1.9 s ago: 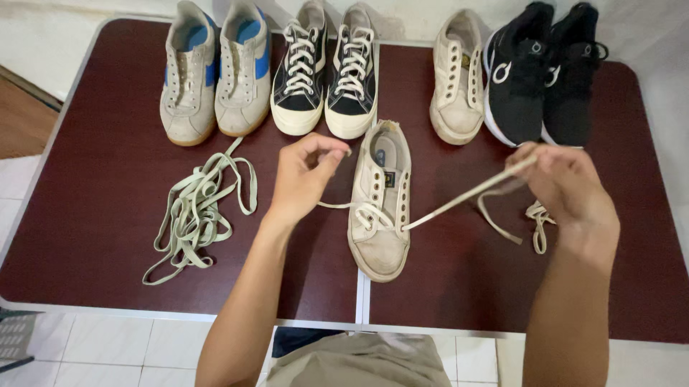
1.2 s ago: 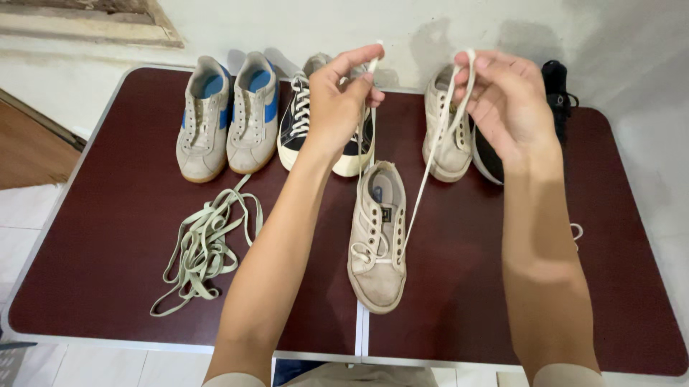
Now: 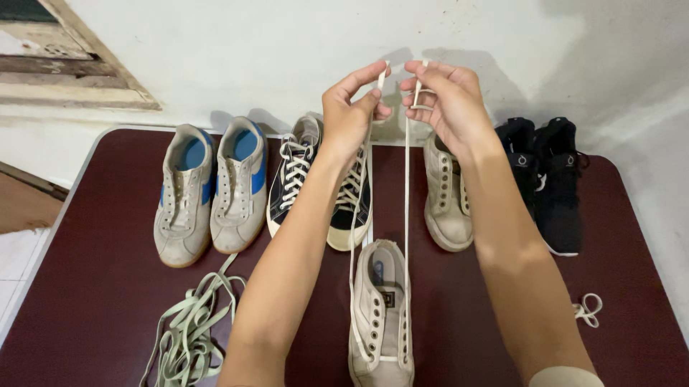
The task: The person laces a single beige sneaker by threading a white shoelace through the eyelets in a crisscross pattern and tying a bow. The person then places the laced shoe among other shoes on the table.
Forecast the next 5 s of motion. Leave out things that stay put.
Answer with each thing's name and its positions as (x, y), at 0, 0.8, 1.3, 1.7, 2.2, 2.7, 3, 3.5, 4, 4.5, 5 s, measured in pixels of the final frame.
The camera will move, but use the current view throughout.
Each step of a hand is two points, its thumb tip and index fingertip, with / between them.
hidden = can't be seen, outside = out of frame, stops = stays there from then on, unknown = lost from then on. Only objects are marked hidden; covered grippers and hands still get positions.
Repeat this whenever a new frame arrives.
white shoelace: (388, 247) (391, 251) (397, 285) (405, 295) (415, 304) (412, 324) (405, 324) (396, 370) (395, 356) (393, 352) (399, 354)
left hand: (378, 91)/(384, 65) (398, 200)/(401, 193) (405, 289)/(409, 278) (404, 289)/(408, 281) (404, 292)/(406, 283) (427, 322)/(433, 309) (384, 290)/(395, 279) (319, 277)/(325, 265) (365, 327)/(371, 315) (381, 343)/(383, 325) (389, 344)/(389, 337)
right hand: (423, 68)/(409, 70) (407, 201)/(411, 200) (405, 343)/(418, 338) (425, 334)/(426, 338) (448, 328)/(450, 331) (420, 319)/(421, 300) (468, 293)/(449, 282) (549, 263)/(526, 267) (450, 333)/(468, 301) (396, 332)/(415, 323) (416, 331)/(418, 319)

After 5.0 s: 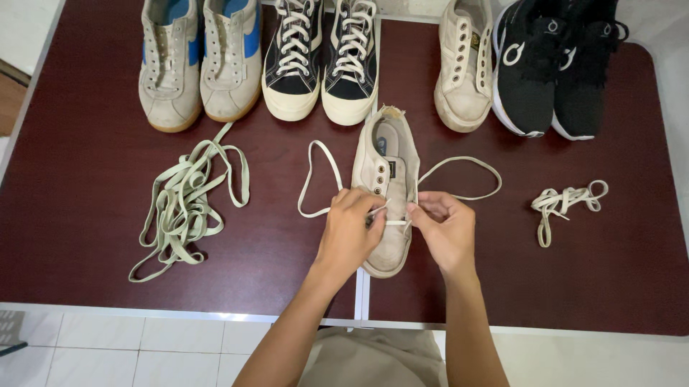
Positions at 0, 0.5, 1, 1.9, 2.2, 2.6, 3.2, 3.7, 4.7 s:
white shoelace: (393, 221) (401, 218) (408, 217) (410, 213) (411, 211) (420, 208) (414, 209) (427, 205) (423, 205)
left hand: (383, 213)/(384, 206) (392, 221)/(393, 217) (400, 220)/(400, 215) (397, 220)/(390, 216) (394, 225)/(388, 220) (383, 223)/(377, 218) (377, 219)/(373, 212) (375, 215)/(375, 211) (381, 218)/(379, 213)
right hand: (411, 206)/(414, 197) (420, 215)/(416, 207) (416, 218)/(414, 215) (414, 222)/(416, 210) (428, 212)/(430, 210) (488, 190)/(485, 194) (411, 216)/(418, 208) (493, 183)/(490, 187) (438, 201)/(446, 201)

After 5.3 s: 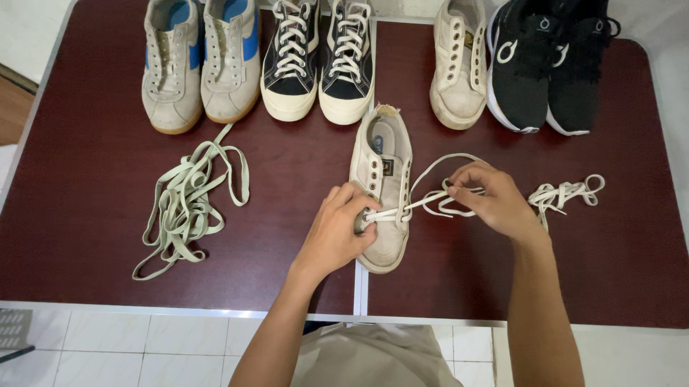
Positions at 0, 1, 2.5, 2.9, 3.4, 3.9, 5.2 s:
white shoelace: (420, 203) (417, 206) (438, 205) (434, 207) (439, 199) (438, 201) (426, 197)
left hand: (374, 228)/(377, 209) (376, 231)/(380, 214) (376, 204)/(379, 195) (423, 221)/(422, 185) (372, 179)/(374, 169) (363, 183)/(364, 175) (386, 169)/(382, 157)
right hand: (450, 190)/(454, 194) (415, 232)/(417, 218) (505, 197)/(511, 193) (448, 202)/(451, 197) (502, 197)/(500, 191) (542, 200)/(539, 175) (471, 173)/(459, 177)

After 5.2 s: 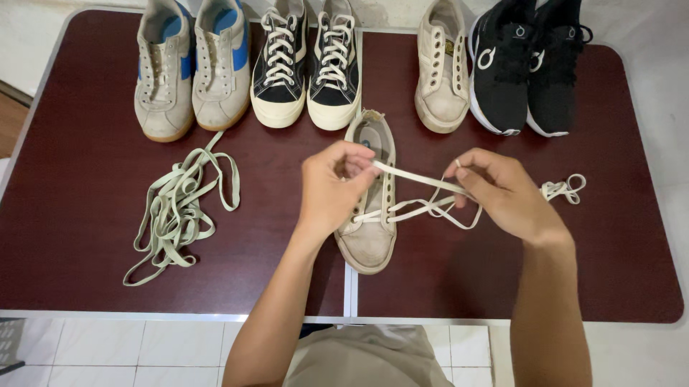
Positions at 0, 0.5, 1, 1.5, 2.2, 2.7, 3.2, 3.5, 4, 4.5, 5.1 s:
white shoelace: (416, 196) (398, 208) (384, 209) (379, 208) (372, 212) (362, 211) (371, 215) stops
left hand: (376, 169)/(372, 157) (381, 199)/(362, 190) (364, 201)/(354, 193) (360, 203)/(353, 195) (332, 207)/(330, 203) (278, 187)/(278, 186) (354, 218)/(354, 207) (343, 210)/(340, 201) (288, 189)/(285, 183) (351, 212)/(350, 206) (276, 180)/(274, 174)
right hand: (458, 172)/(447, 177) (399, 195)/(398, 187) (376, 210)/(375, 203) (367, 212)/(368, 208) (362, 217)/(365, 203) (359, 215)/(361, 200) (367, 228)/(369, 197) (380, 223)/(382, 192) (379, 222)/(389, 184) stops

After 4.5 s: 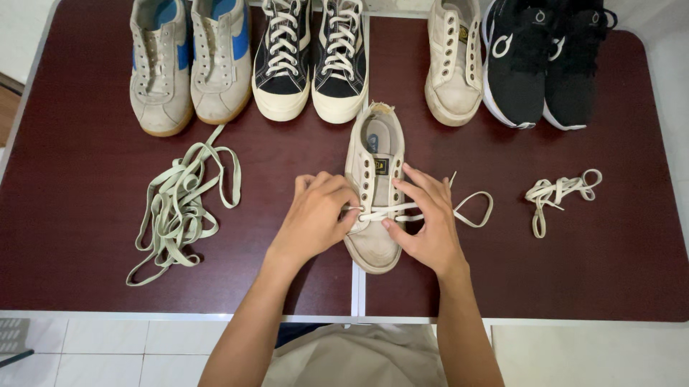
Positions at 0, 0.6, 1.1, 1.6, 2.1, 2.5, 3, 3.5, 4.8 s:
white shoelace: (382, 213) (376, 212) (379, 214) (378, 213) (378, 213) (381, 212) (392, 212) (400, 209) (399, 202)
left hand: (356, 213)/(356, 207) (276, 180)/(274, 174) (361, 219)/(363, 211) (305, 194)/(302, 189) (308, 197)/(306, 188) (358, 211)/(362, 194) (395, 223)/(398, 202) (405, 225)/(402, 206) (395, 204)/(401, 185)
right hand: (386, 224)/(395, 182) (389, 224)/(395, 185) (388, 221)/(389, 188) (390, 223)/(390, 188) (387, 223)/(389, 188) (402, 214)/(405, 188) (410, 218)/(416, 213) (444, 209)/(446, 207) (490, 202)/(491, 214)

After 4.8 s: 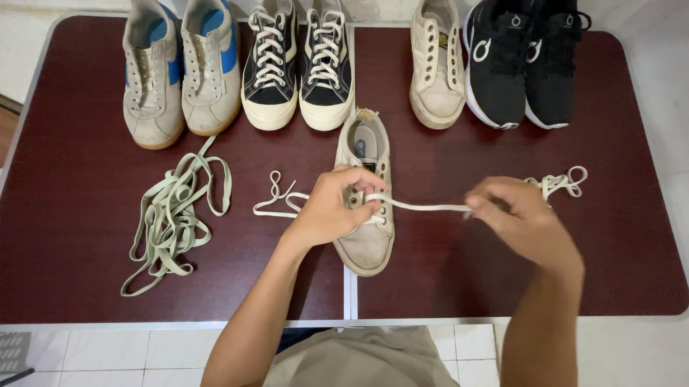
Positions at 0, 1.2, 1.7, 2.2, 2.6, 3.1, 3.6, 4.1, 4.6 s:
white shoelace: (382, 204) (368, 209) (360, 216) (364, 217) (360, 218) (368, 206) (372, 207) (380, 206) (397, 205)
left hand: (377, 207)/(383, 188) (340, 201)/(342, 190) (278, 178)/(275, 170) (287, 180)/(281, 180) (316, 174)/(315, 165) (362, 206)/(362, 196) (372, 209)/(371, 203) (371, 210)/(368, 203) (367, 209)/(362, 204)
right hand: (470, 202)/(472, 214) (464, 189)/(469, 180) (365, 207)/(363, 189) (441, 205)/(436, 198) (439, 196)/(441, 185) (371, 205)/(387, 194) (375, 205)/(384, 195) (399, 196)/(397, 195) (460, 179)/(462, 170)

